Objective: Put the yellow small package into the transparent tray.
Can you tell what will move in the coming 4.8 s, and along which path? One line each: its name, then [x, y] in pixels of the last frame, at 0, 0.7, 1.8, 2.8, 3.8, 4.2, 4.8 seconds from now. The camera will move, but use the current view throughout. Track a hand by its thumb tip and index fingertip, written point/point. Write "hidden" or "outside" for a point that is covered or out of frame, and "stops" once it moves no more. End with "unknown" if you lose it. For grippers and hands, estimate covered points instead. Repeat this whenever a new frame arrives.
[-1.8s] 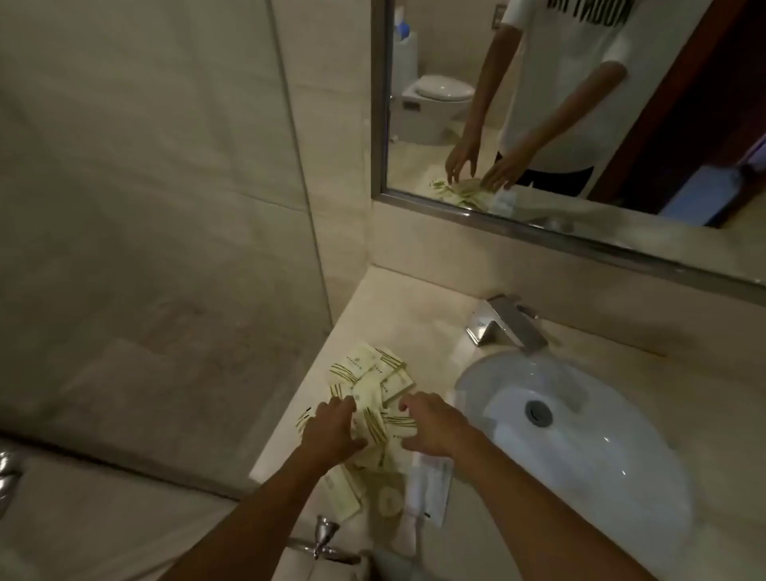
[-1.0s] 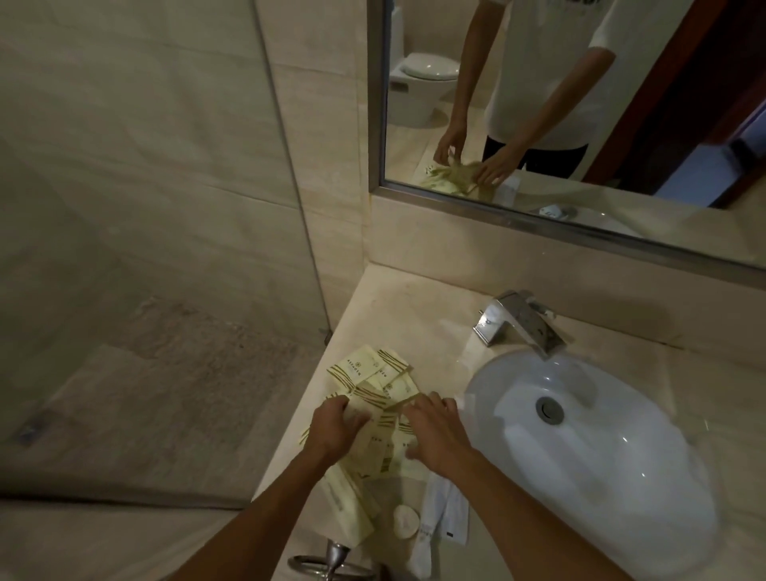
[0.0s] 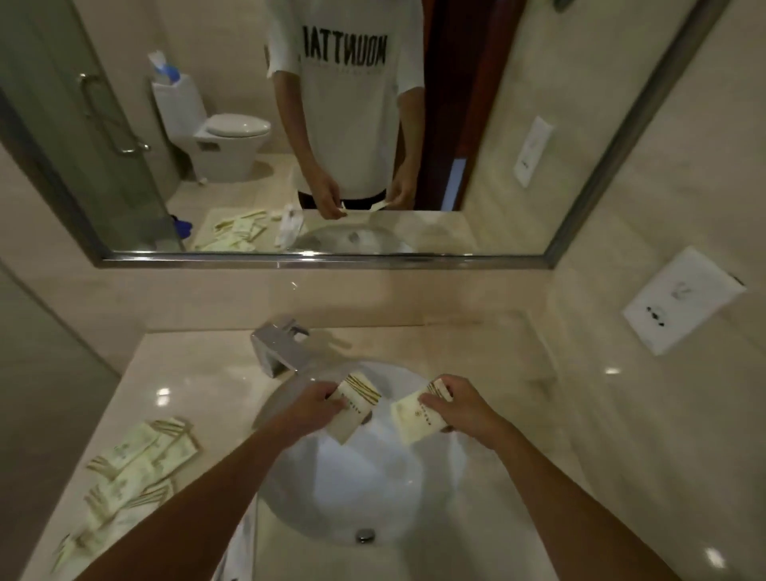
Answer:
small yellow striped packet: [419, 413] [491, 402] [480, 379] hidden hidden hidden hidden
small yellow striped packet: [352, 407] [428, 416] [460, 408] [475, 391] [470, 387] stops
left hand: [342, 400]/[351, 402] [420, 405]/[425, 408] [449, 397]/[444, 393] [463, 390]/[452, 383] [465, 426]/[474, 403] [463, 399]/[466, 391] [417, 385]/[412, 384]
right hand: [421, 395]/[429, 399] [487, 407]/[491, 411] [512, 417]/[511, 411] [527, 429]/[528, 426] [523, 419]/[527, 420] [530, 427]/[531, 425] [479, 392]/[479, 397]

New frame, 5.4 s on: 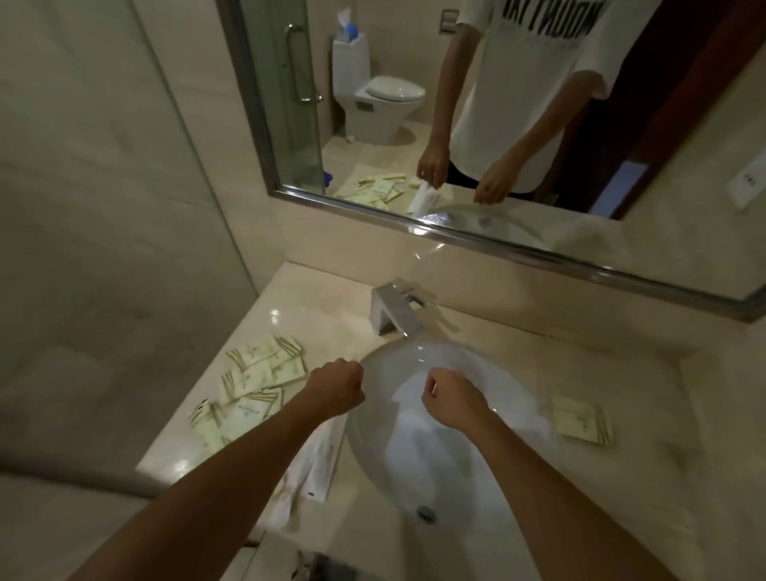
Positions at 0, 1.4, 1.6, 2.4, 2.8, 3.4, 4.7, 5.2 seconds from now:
small yellow striped packet: [249, 414] [255, 414] [259, 415] [412, 406] [536, 436] [592, 439] [587, 419] [589, 416]
small yellow striped packet: hidden [259, 425] [265, 425] [445, 433] [592, 473] [664, 501] [649, 484] [650, 470]
left hand: [356, 388]/[353, 386] [253, 414]/[249, 412] [258, 415]/[251, 419] [405, 408]/[404, 414] [529, 423]/[524, 427] [594, 452]/[579, 446] [587, 441]/[575, 437] [577, 443]/[583, 441]
right hand: [429, 389]/[432, 394] [273, 408]/[272, 412] [280, 409]/[276, 417] [461, 417]/[460, 436] [600, 458]/[603, 484] [679, 494]/[673, 517] [660, 482]/[660, 500] [640, 473]/[652, 473]

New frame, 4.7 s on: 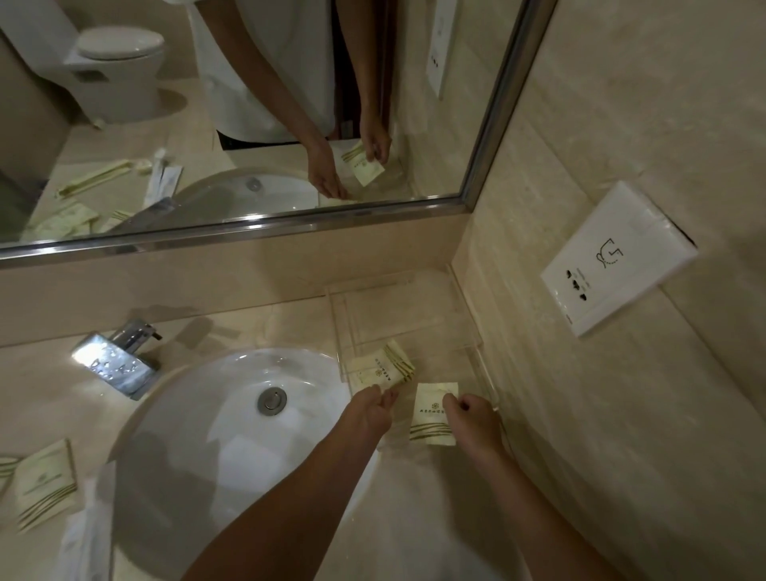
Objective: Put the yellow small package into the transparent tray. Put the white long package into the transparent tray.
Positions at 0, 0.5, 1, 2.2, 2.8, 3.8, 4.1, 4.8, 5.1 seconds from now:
small yellow striped packet: [433, 413] [435, 395] [399, 396] [378, 361] stops
left hand: [385, 393]/[381, 388] [369, 406]/[377, 398] [331, 393]/[338, 399] [313, 397]/[320, 404] [299, 420]/[301, 428] outside/[1, 535] outside outside outside
right hand: [448, 399]/[451, 418] [432, 400]/[444, 392] [422, 394]/[415, 395] [389, 373]/[406, 367] [375, 399]/[375, 401] [79, 504]/[90, 501] outside/[9, 525] [23, 506]/[50, 447] [21, 491]/[52, 468]

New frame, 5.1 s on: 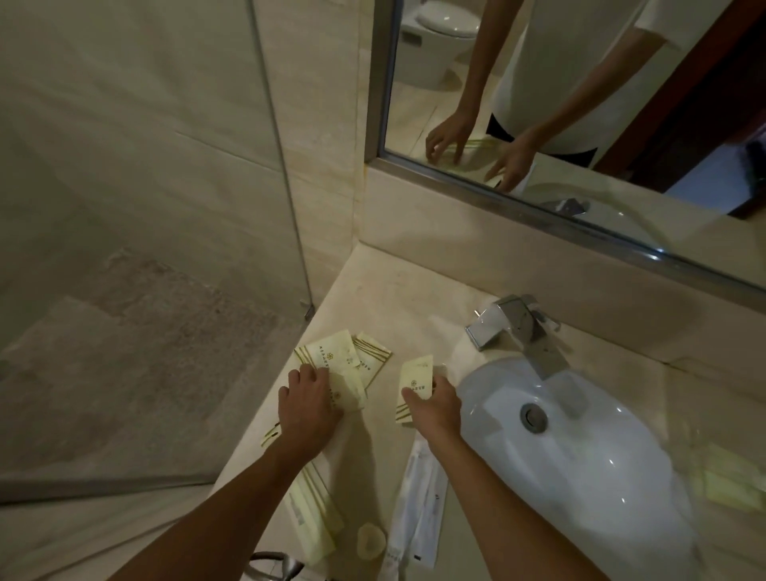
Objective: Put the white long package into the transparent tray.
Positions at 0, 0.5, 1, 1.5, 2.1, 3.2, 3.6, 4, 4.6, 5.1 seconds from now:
small yellow striped packet: [414, 387] [456, 408] [650, 485] outside outside outside outside outside hidden hidden
small yellow striped packet: [345, 387] [380, 418] [567, 459] [738, 543] outside outside outside outside outside outside
left hand: [343, 403]/[326, 370] [387, 411]/[369, 415] [578, 464]/[557, 452] [755, 540]/[728, 528] outside/[751, 518] outside outside outside outside outside/[763, 511]
right hand: [407, 388]/[420, 380] [456, 402]/[455, 401] [648, 481]/[644, 484] outside outside outside outside outside outside outside

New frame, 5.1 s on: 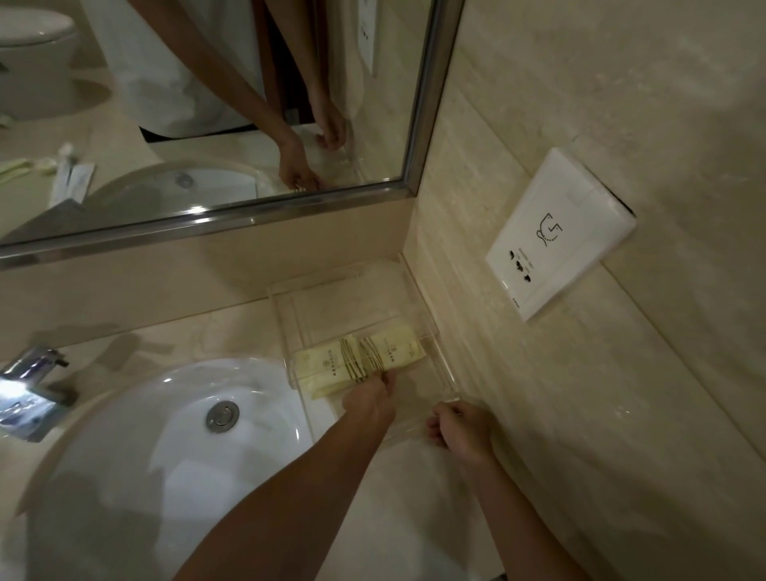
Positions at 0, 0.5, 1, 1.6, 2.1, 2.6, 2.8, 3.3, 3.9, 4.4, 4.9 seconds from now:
small yellow striped packet: outside outside outside outside outside outside outside [24, 504] [345, 404] [397, 392] [408, 372]
small yellow striped packet: outside outside outside outside outside outside outside outside [260, 426] [298, 401] [306, 380]
left hand: [386, 368]/[376, 367] [375, 400]/[374, 402] [177, 439]/[166, 444] outside outside outside outside outside [259, 415]/[251, 417] [298, 392]/[290, 393] [303, 374]/[295, 373]
right hand: [438, 409]/[429, 415] [412, 399]/[403, 409] [255, 416]/[261, 413] outside outside outside outside [18, 491]/[28, 488] [350, 394]/[358, 379] [404, 382]/[404, 378] [404, 372]/[421, 370]

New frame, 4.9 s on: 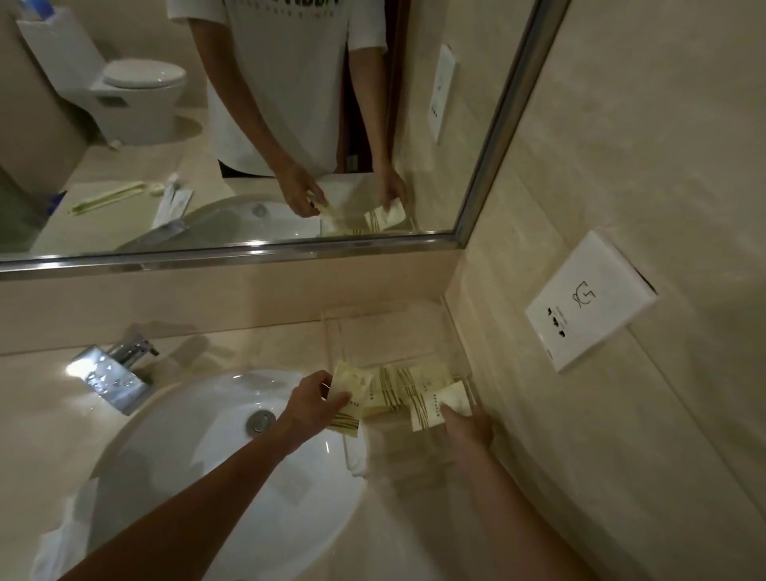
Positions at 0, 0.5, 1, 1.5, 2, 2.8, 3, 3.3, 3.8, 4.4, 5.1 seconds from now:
small yellow striped packet: [439, 406] [427, 381] [428, 377] [428, 377] [428, 377] [428, 377] [428, 377] hidden hidden hidden hidden
small yellow striped packet: [348, 399] [344, 389] [368, 396] [412, 418] [413, 430] [416, 409] [429, 406] [429, 389] [427, 380] stops
left hand: [347, 392]/[340, 391] [342, 383]/[337, 382] [370, 395]/[363, 393] [416, 422]/[407, 390] [417, 427]/[403, 403] [419, 421]/[419, 416] [435, 420]/[435, 423] [435, 404]/[436, 409] [433, 399]/[432, 400] [420, 392]/[423, 397] [392, 435]/[391, 441]
right hand: [436, 407]/[451, 407] [429, 394]/[452, 392] [448, 400]/[446, 397] [466, 436]/[465, 440] [475, 445]/[474, 451] [469, 444]/[474, 444] [470, 450]/[473, 451] [470, 455]/[474, 457] [468, 457]/[471, 459] [462, 456]/[464, 457] [420, 445]/[421, 441]

